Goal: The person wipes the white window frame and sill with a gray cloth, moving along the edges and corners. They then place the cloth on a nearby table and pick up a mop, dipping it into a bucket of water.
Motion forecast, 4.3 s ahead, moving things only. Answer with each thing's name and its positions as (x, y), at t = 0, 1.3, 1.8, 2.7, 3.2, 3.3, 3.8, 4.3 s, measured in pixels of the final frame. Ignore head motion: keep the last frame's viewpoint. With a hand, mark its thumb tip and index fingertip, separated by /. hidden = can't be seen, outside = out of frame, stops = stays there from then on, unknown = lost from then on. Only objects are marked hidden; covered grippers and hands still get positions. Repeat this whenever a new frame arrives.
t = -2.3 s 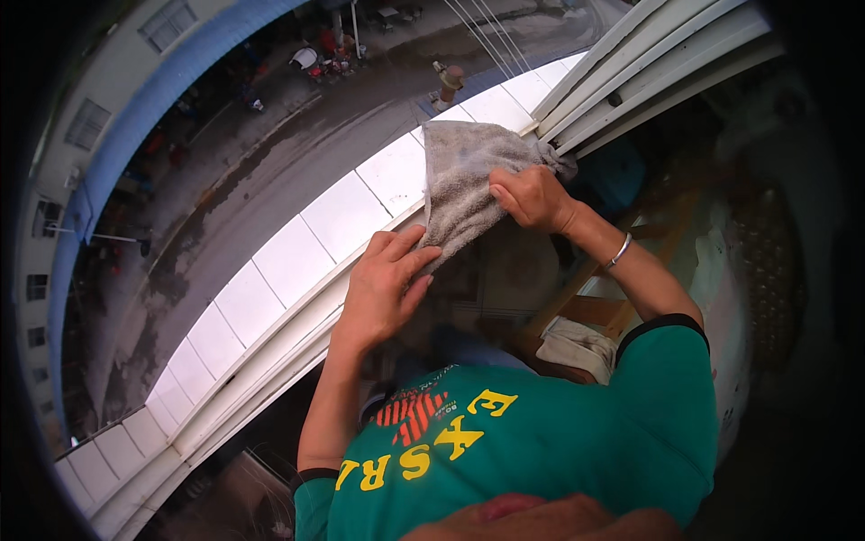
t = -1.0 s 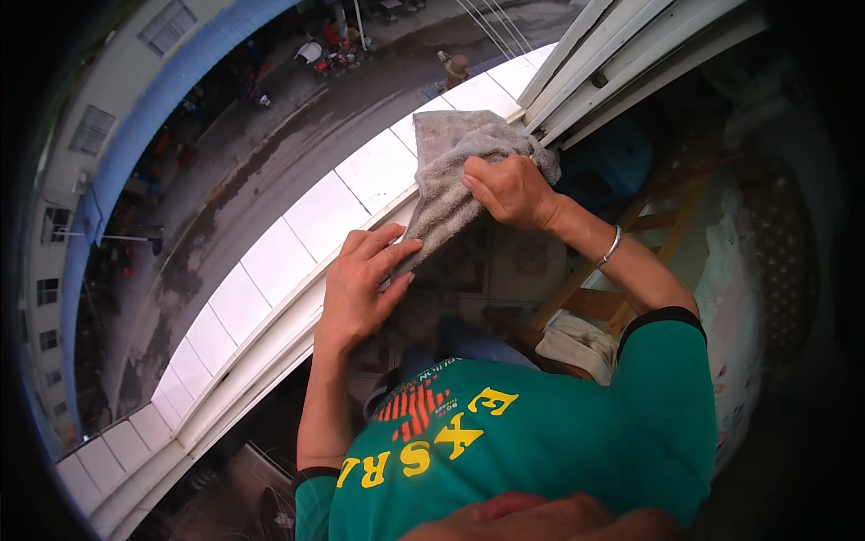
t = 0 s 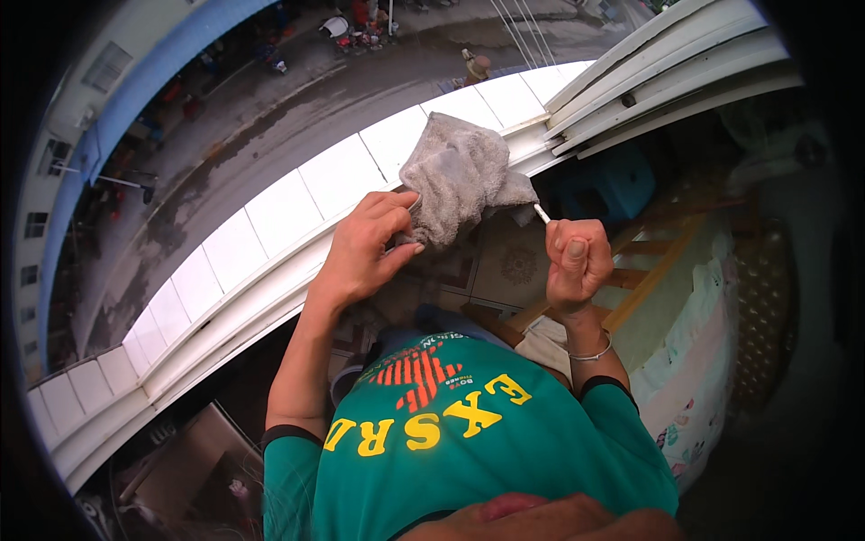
gray cloth: (457, 176) (473, 147) (515, 143) (548, 162) (412, 216) (377, 233) (369, 249) (510, 145)
left hand: (414, 247)/(410, 223) (507, 203)/(542, 174) (537, 202)/(554, 187) (542, 153)/(550, 130) (381, 213)/(405, 193) (342, 239)/(366, 212) (327, 275)/(306, 249) (527, 110)/(524, 59)
right hand: (563, 242)/(555, 246) (569, 291)/(557, 299) (572, 290)/(561, 296) (542, 177)/(555, 157) (440, 212)/(444, 206) (407, 235)/(410, 224) (446, 255)/(430, 237) (524, 275)/(515, 267)

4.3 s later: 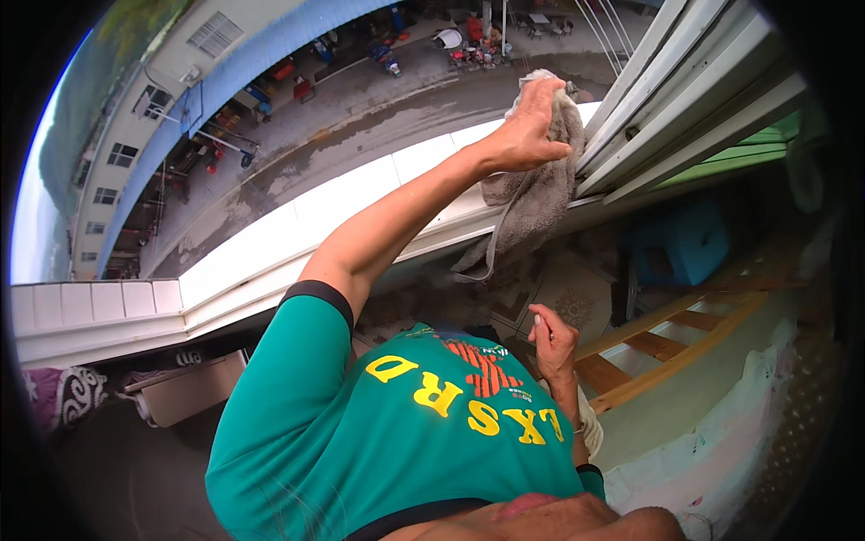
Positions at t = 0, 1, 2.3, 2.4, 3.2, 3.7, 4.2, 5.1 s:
gray cloth: (538, 183) (340, 219) (341, 207) (321, 214) (199, 300) (241, 304) (221, 306) (235, 299)
thin metal stick: hidden hidden hidden hidden (285, 289) (228, 265) (197, 250) hidden
left hand: (561, 148)/(561, 93) (345, 238)/(345, 223) (348, 249)/(343, 218) (322, 256)/(317, 227) (219, 322)/(222, 325) (257, 339)/(260, 350) (239, 316)/(239, 331) (260, 311)/(262, 320)
right hand: (538, 319)/(532, 308) (524, 291)/(524, 281) (500, 297)/(506, 289) (496, 299)/(502, 289) (254, 246)/(262, 256) (214, 273)/(211, 269) (196, 291)/(184, 301) (206, 280)/(185, 298)

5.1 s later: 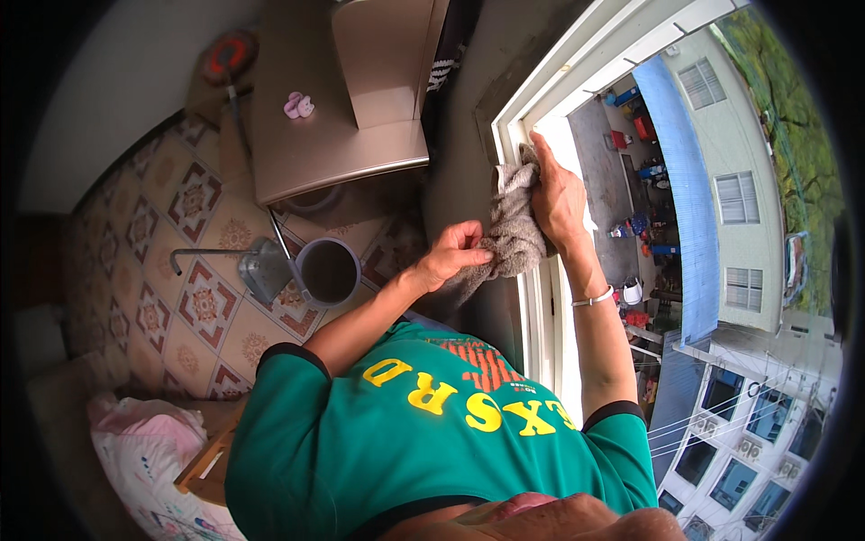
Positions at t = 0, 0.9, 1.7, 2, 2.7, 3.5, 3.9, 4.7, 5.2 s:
gray cloth: (514, 227) (515, 193) (506, 233) (506, 337) (505, 334) (513, 295) (527, 329) (489, 262) (494, 230)
thin metal stick: hidden hidden hidden hidden hidden hidden hidden (524, 264) (532, 292)
left hand: (489, 257)/(474, 249) (488, 239)/(480, 245) (501, 297)/(473, 293) (489, 341)/(470, 328) (481, 343)/(493, 330) (472, 321)/(488, 314) (473, 338)/(483, 328) (469, 257)/(474, 249) (471, 272)/(477, 244)
right hand: (548, 179)/(536, 132) (540, 133)/(546, 116) (513, 159)/(516, 192) (505, 273)/(512, 279) (534, 359)/(527, 359) (497, 333)/(509, 332) (513, 386)/(512, 383) (494, 230)/(499, 236) (515, 249)/(513, 262)

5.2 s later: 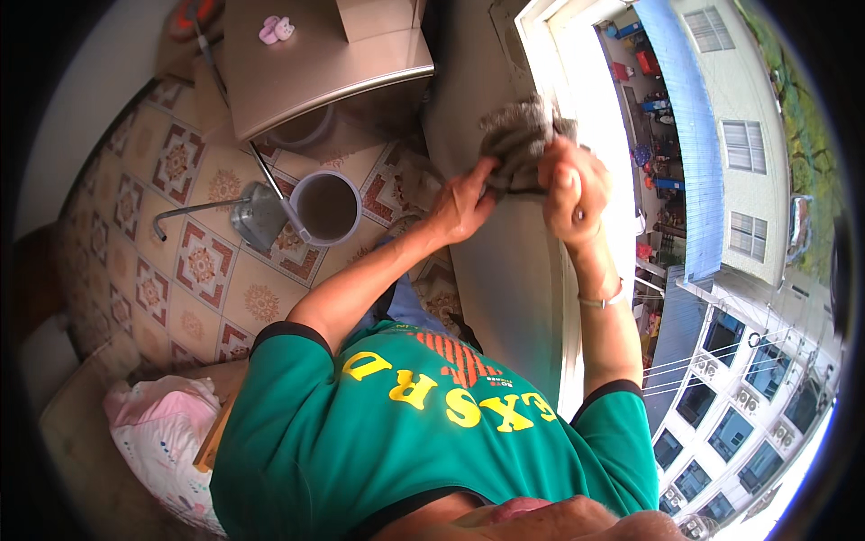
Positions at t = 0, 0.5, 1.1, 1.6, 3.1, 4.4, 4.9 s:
gray cloth: (520, 143) (540, 389) (538, 283) (576, 422) (575, 421) (545, 456) (573, 485)
thin metal stick: (578, 214) (560, 467) (545, 380) (563, 484) (575, 465) (537, 464) outside
left hand: (489, 193)/(495, 161) (502, 369)/(518, 369) (488, 206)/(511, 202) (553, 390)/(578, 391) (530, 393)/(554, 398) (556, 457)/(580, 476) (500, 437)/(510, 429)
right hand: (561, 161)/(552, 177) (572, 447)/(554, 444) (547, 355)/(537, 349) (580, 464)/(562, 459) (596, 458)/(569, 442) (532, 454)/(548, 435) (585, 529)/(596, 525)

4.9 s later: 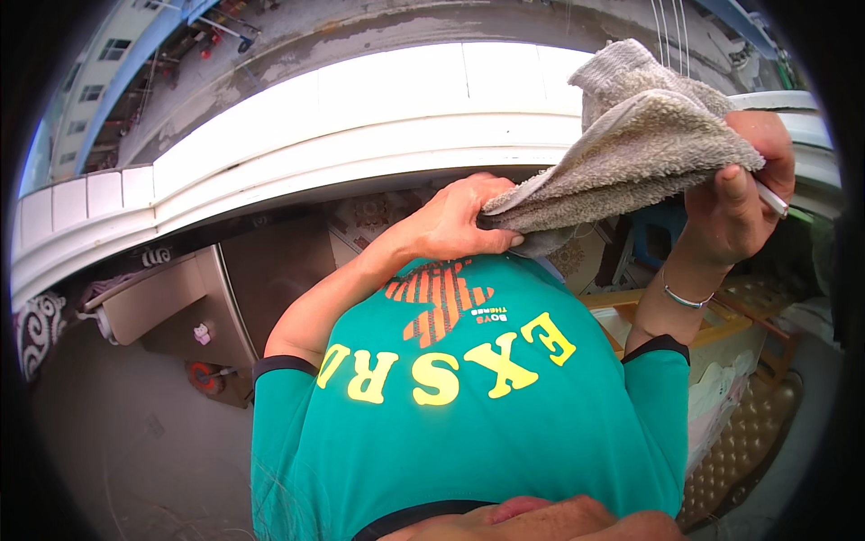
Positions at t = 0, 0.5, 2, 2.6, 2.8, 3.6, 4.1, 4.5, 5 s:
gray cloth: (629, 146) (511, 77) (502, 126) (483, 117) (483, 123) (409, 131) (437, 125) (422, 98) (469, 116)
thin metal stick: (768, 197) hidden (722, 189) (677, 121) (664, 123) (503, 82) (632, 102) (424, 135) (670, 125)
left hand: (512, 242)/(519, 218) (374, 87)/(365, 59) (384, 176)/(407, 158) (384, 182)/(408, 158) (383, 185)/(404, 158) (399, 201)/(377, 161) (354, 187)/(347, 175) (341, 190)/(328, 177) (418, 202)/(387, 179)
right hand: (733, 170)/(738, 132) (721, 13)/(720, 5) (664, 209)/(664, 192) (659, 85)/(648, 122) (638, 90)/(636, 124) (497, 38)/(491, 84) (605, 69)/(611, 112) (355, 116)/(363, 136) (672, 75)/(664, 115)

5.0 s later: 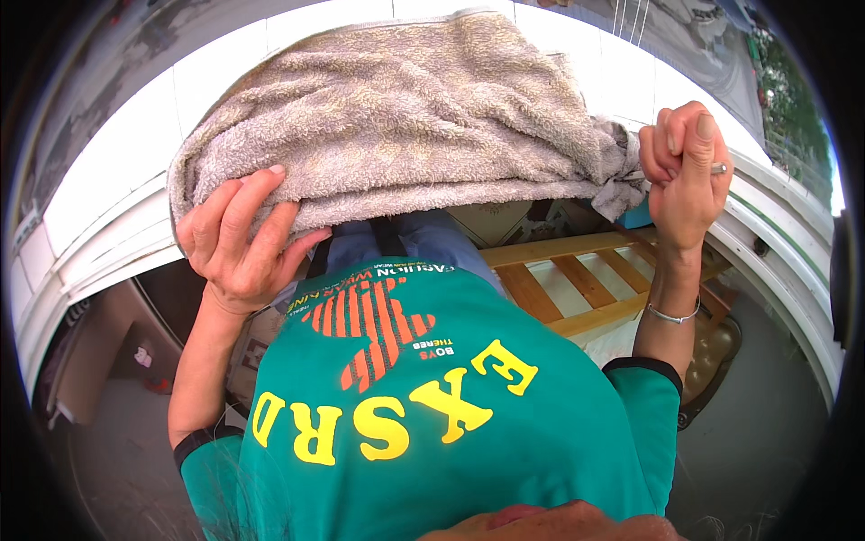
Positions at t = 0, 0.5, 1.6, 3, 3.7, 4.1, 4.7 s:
gray cloth: (395, 124) (388, 138) (376, 120) (379, 117) (336, 150) (255, 181) (367, 116)
thin metal stick: (683, 172) (651, 204) (300, 176) (296, 297) (637, 157) (561, 174) (768, 170)
left hand: (328, 232)/(285, 205) (324, 234)/(287, 196) (274, 210)/(251, 193) (284, 194)/(274, 182) (219, 176)/(223, 195) unknown
right hand: (711, 115)/(676, 151) (701, 164)/(647, 189) (218, 145)/(250, 194) (262, 256)/(312, 242) (653, 77)/(606, 94) (537, 152)/(560, 140) (736, 135)/(733, 135)

